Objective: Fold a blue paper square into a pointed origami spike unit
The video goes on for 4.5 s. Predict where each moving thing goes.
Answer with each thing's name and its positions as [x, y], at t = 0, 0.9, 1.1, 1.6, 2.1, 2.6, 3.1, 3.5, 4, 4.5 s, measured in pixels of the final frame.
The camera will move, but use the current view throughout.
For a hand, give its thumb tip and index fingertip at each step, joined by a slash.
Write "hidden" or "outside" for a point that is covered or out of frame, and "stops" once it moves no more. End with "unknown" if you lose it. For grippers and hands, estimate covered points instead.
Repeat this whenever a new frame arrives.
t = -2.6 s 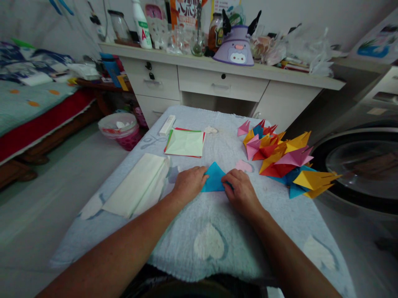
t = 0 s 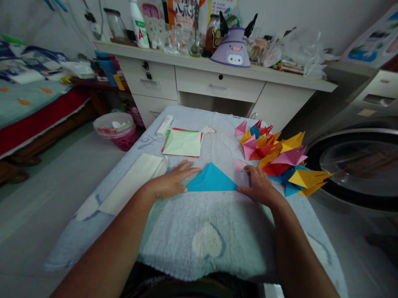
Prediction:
left hand: [185, 189]/[200, 171] [204, 184]/[200, 159] [207, 187]/[206, 163] [194, 189]/[203, 166] [181, 190]/[199, 171] [199, 188]/[202, 175] [205, 174]/[209, 178] [198, 173]/[204, 161] [202, 172]/[202, 160] [186, 180]/[204, 166]
right hand: [240, 187]/[243, 170] [224, 181]/[229, 164] [212, 186]/[219, 164] [228, 186]/[233, 161] [244, 188]/[240, 162] [225, 183]/[225, 165] [230, 182]/[223, 184] [234, 183]/[225, 178] [218, 185]/[212, 179] [223, 185]/[214, 181]

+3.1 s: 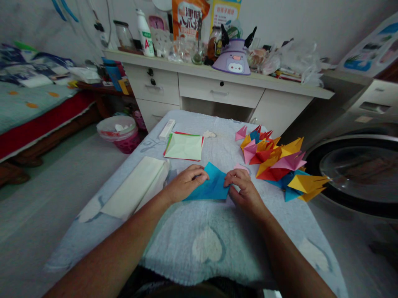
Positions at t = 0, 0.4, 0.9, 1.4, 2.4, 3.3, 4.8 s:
blue origami paper sheet: [213, 184] [211, 176] [209, 176] [211, 176] [212, 179] [213, 180] [218, 185]
left hand: [206, 177]/[209, 182] [199, 176]/[204, 164] [203, 175]/[203, 164] [187, 183]/[205, 169] [204, 192]/[205, 185] [199, 184]/[194, 188] [207, 188]/[207, 189]
right hand: [230, 186]/[224, 188] [234, 187]/[225, 181] [219, 188]/[213, 183] [223, 188]/[215, 184] [222, 186]/[223, 189] [225, 188]/[224, 179] [224, 184]/[225, 186]

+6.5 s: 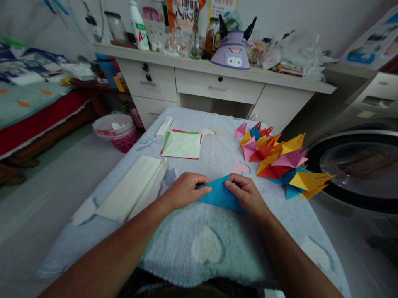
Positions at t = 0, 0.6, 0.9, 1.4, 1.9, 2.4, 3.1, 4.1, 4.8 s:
blue origami paper sheet: [219, 193] [218, 193] [215, 186] [214, 181] [210, 180] [208, 180] [209, 175] [206, 181] [208, 180]
left hand: [210, 189]/[207, 195] [210, 189]/[207, 194] [207, 183]/[202, 190] [204, 178]/[198, 185] [204, 179]/[200, 184] [201, 179]/[197, 177] [210, 197]/[209, 198] [185, 211]/[177, 200] [203, 207]/[210, 197]
right hand: [225, 183]/[227, 191] [224, 183]/[227, 191] [220, 188]/[220, 189] [225, 183]/[226, 177] [219, 186]/[212, 183] [215, 188]/[210, 185] [216, 187]/[212, 180] [214, 189]/[213, 180] [215, 189]/[222, 162]

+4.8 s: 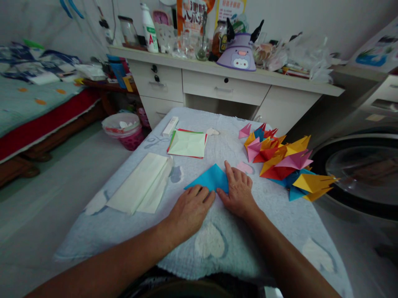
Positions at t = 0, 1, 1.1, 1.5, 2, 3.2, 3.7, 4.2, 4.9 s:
left hand: [206, 205]/[213, 195] [203, 204]/[213, 196] [204, 203]/[213, 197] [209, 191]/[212, 177] [207, 187]/[207, 172] [207, 187]/[207, 173] [205, 183]/[209, 176] [201, 175]/[203, 175] [191, 176]/[199, 176]
right hand: [219, 187]/[226, 162] [247, 192]/[242, 164] [249, 192]/[243, 164] [240, 178]/[237, 172] [240, 174]/[233, 175] [240, 178]/[239, 179] [233, 186]/[233, 181] [240, 178]/[240, 175] [247, 173]/[241, 183]

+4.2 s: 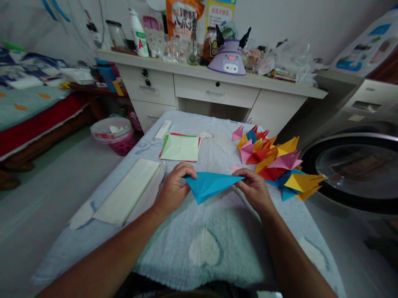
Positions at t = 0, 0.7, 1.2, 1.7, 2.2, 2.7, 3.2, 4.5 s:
blue origami paper sheet: [209, 185] [206, 186] [205, 181] [208, 182] [209, 187] [211, 178] [216, 178] [212, 177]
left hand: [194, 180]/[196, 180] [184, 181]/[192, 181] [188, 178]/[195, 175] [189, 179]/[199, 179] [192, 182]/[203, 181] [196, 189]/[207, 183] [195, 192]/[202, 194] [192, 187]/[195, 189]
right hand: [233, 181]/[233, 178] [239, 176]/[235, 186] [234, 180]/[236, 185] [232, 190]/[228, 173] [219, 196]/[218, 185] [224, 186]/[223, 187] [235, 180]/[236, 181] [220, 197]/[215, 197]

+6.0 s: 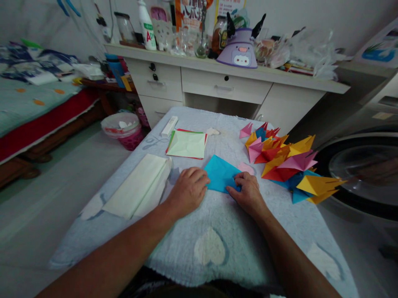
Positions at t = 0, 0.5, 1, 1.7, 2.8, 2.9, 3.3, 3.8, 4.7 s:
left hand: [206, 187]/[209, 186] [217, 203]/[223, 198] [218, 204]/[222, 195] [218, 204]/[222, 196] [213, 219]/[211, 195] [211, 219]/[209, 195] [207, 218]/[204, 193] [201, 214]/[200, 193] [215, 220]/[212, 195]
right hand: [227, 187]/[234, 190] [233, 185]/[235, 189] [233, 186]/[235, 188] [234, 184]/[236, 184] [228, 190]/[220, 189] stops

